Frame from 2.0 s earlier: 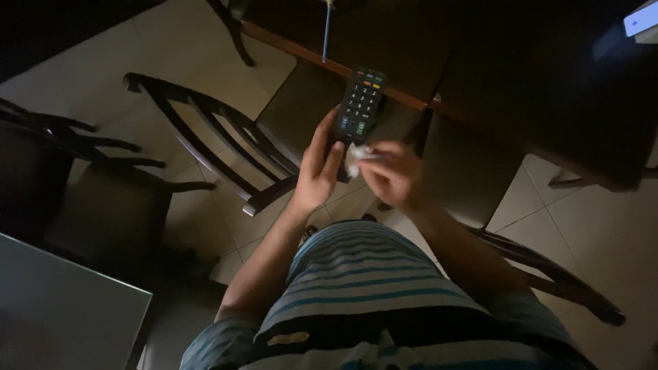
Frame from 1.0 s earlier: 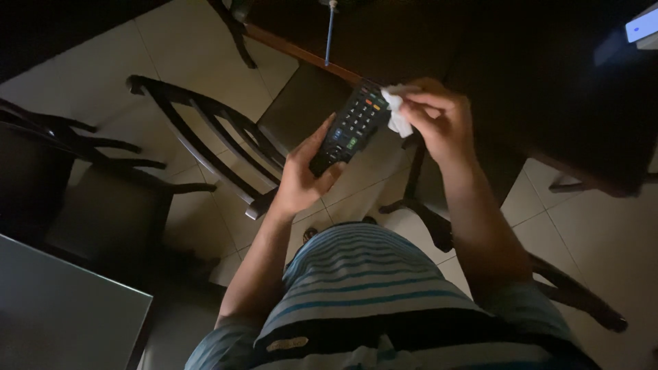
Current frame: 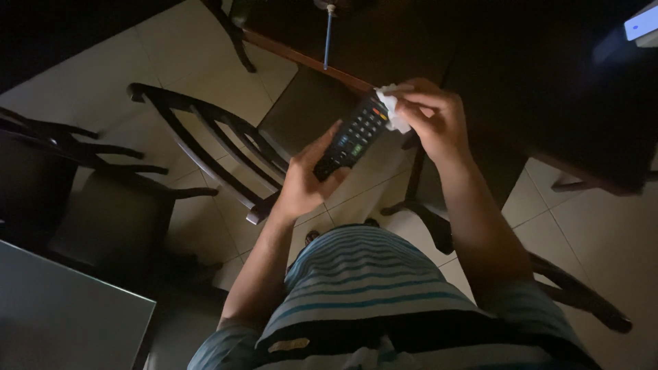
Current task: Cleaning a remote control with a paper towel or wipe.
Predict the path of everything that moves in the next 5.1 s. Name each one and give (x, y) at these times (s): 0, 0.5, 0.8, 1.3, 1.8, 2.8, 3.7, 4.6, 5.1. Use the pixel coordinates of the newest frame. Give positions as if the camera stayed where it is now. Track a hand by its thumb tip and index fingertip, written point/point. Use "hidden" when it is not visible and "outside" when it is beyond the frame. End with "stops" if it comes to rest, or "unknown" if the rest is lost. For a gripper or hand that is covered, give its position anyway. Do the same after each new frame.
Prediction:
black remote control: (355, 139) (346, 133) (354, 143) (350, 134) (355, 122) (367, 135) (372, 139) stops
crumpled white wipe: (393, 106) (394, 115) (392, 112) (397, 118) (355, 163) (380, 139) (392, 132) stops
left hand: (346, 172)/(336, 122) (338, 168)/(326, 119) (346, 175)/(336, 127) (343, 168)/(332, 119) (336, 147)/(335, 111) (350, 158)/(351, 120) (354, 162)/(354, 124) stops
right hand: (398, 106)/(389, 99) (402, 110)/(393, 101) (402, 110)/(392, 100) (403, 113)/(396, 103) (363, 162)/(367, 159) (377, 155)/(378, 154) (391, 140)/(395, 137) (395, 143)/(398, 143) (399, 136)/(400, 134)

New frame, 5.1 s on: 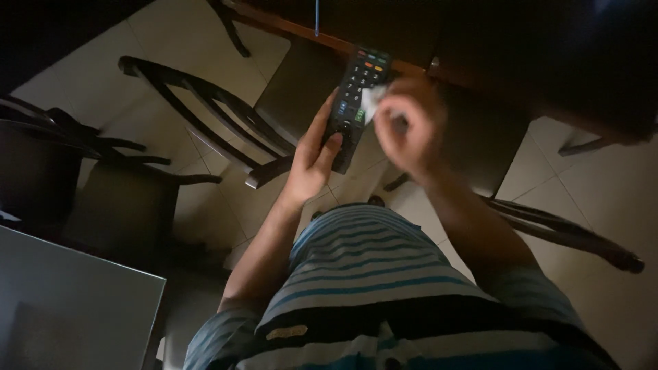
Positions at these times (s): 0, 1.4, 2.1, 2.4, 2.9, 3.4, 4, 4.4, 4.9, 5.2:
crumpled white wipe: (372, 101) (350, 133) (351, 129) (378, 89) (377, 97) (360, 126) (380, 87) (386, 79) (389, 72) (353, 137)
left hand: (338, 139)/(334, 94) (337, 135)/(325, 84) (335, 137)/(324, 90) (337, 140)/(332, 91) (342, 141)/(333, 92) (340, 142)/(332, 91) (336, 148)/(330, 96) (333, 148)/(330, 98) (331, 152)/(328, 102) (329, 149)/(324, 98)
right hand: (381, 103)/(382, 100) (354, 135)/(358, 131) (356, 134)/(357, 129) (378, 106)/(379, 99) (381, 106)/(382, 105) (370, 128)/(365, 126) (379, 107)/(376, 101) (389, 88)/(385, 86) (394, 82)/(391, 81) (358, 149)/(356, 141)

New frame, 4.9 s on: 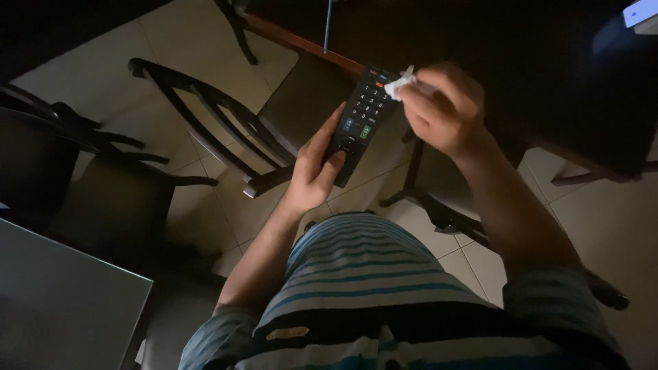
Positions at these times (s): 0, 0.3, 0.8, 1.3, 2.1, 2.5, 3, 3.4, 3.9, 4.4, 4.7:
black remote control: (360, 123) (356, 121) (354, 117) (356, 118) (350, 117) (358, 120) (357, 119) (350, 114) (355, 117) (357, 123) (362, 119)
crumpled white wipe: (400, 85) (361, 144) (371, 117) (371, 112) (377, 112) (357, 114) (359, 110) (377, 104) (362, 110) (359, 102) (370, 106)
left hand: (338, 158)/(339, 109) (336, 155)/(335, 106) (342, 150)/(330, 103) (351, 153)/(332, 103) (340, 157)/(325, 106) (352, 156)/(336, 106) (348, 155)/(336, 105) (341, 152)/(325, 102) (347, 155)/(333, 105) (348, 158)/(338, 107) (349, 157)/(340, 106)
right hand: (403, 95)/(402, 93) (365, 157)/(364, 149) (375, 125)/(373, 119) (377, 116)/(372, 106) (383, 114)/(377, 106) (352, 128)/(356, 108) (367, 123)/(358, 110) (382, 116)/(377, 104) (371, 123)/(363, 110) (369, 111)/(360, 101) (381, 117)/(370, 106)

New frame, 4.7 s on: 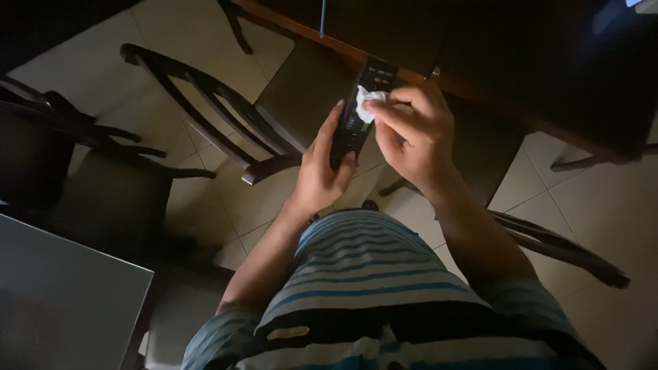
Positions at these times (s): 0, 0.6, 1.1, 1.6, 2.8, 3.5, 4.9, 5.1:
black remote control: (361, 116) (360, 119) (357, 114) (361, 112) (367, 94) (370, 95) (379, 98) (376, 93)
crumpled white wipe: (369, 103) (365, 94) (398, 87) (390, 85) (368, 120) (380, 101) (404, 91) (382, 113)
left hand: (349, 154)/(339, 103) (350, 154)/(338, 105) (347, 154)/(334, 105) (349, 151)/(335, 101) (346, 115)/(354, 75) (352, 112)/(357, 76) (345, 101)/(366, 78) (339, 96)/(363, 73)
right hand: (381, 114)/(369, 103) (376, 102)/(365, 92) (404, 95)/(397, 85) (400, 96)/(391, 86) (375, 131)/(369, 119) (396, 104)/(387, 87) (409, 97)/(403, 85) (388, 129)/(384, 112)

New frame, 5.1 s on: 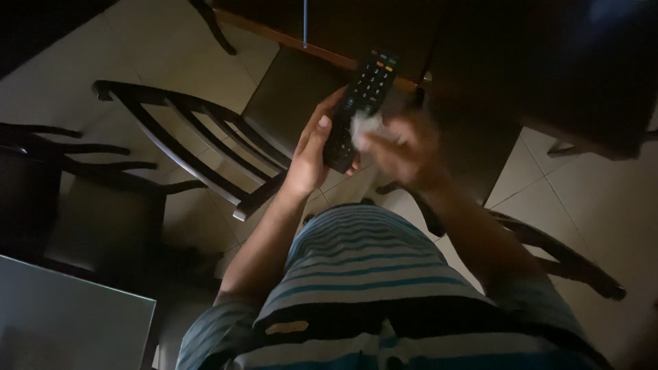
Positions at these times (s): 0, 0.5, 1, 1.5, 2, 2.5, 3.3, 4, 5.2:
black remote control: (359, 111) (351, 107) (344, 100) (317, 85) (297, 90) (298, 92) (299, 94) (300, 91) (307, 92)
crumpled white wipe: (367, 128) (354, 150) (362, 121) (354, 136) (361, 122) (351, 140) (357, 127) (353, 131) (357, 114)
left hand: (322, 117)/(345, 91) (322, 117)/(337, 103) (317, 114)/(336, 101) (299, 104)/(332, 91) (296, 116)/(310, 83) (294, 116)/(308, 80) (294, 119)/(310, 81) (302, 117)/(306, 80) (312, 121)/(310, 87)
right hand: (374, 143)/(369, 128) (359, 157)/(349, 149) (358, 141)/(349, 134) (360, 148)/(343, 141) (363, 137)/(349, 123) (359, 143)/(343, 138) (365, 139)/(353, 129) (358, 148)/(343, 132) (361, 129)/(354, 119)

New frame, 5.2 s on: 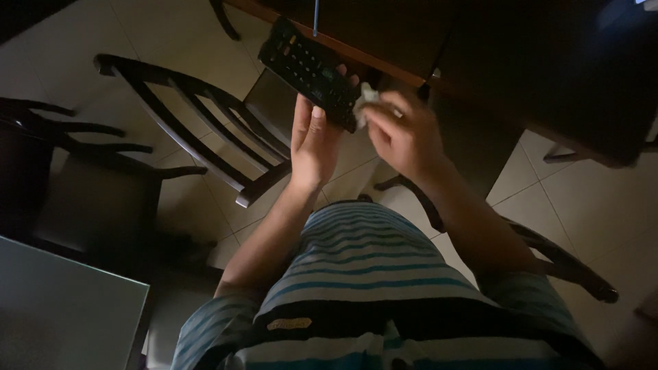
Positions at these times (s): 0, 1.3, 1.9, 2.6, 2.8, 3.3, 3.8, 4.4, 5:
black remote control: (316, 76) (315, 77) (318, 80) (324, 83) (326, 82) (328, 84) (328, 88) (340, 89) (332, 84)
crumpled white wipe: (366, 103) (354, 118) (367, 104) (355, 111) (355, 114) (350, 127) (386, 96) (358, 118) (353, 126)
left hand: (319, 108)/(319, 71) (321, 108)/(324, 75) (319, 110)/(324, 75) (325, 111)/(332, 81) (326, 112)/(333, 82) (329, 112)/(338, 83) (322, 111)/(336, 81) (319, 109)/(332, 82) (313, 101)/(330, 74)
right hand: (369, 119)/(363, 108) (358, 134)/(350, 123) (369, 117)/(365, 109) (360, 121)/(355, 113) (360, 122)/(356, 114) (356, 130)/(351, 125) (387, 100)/(385, 95) (358, 123)/(361, 118) (358, 134)/(360, 131)

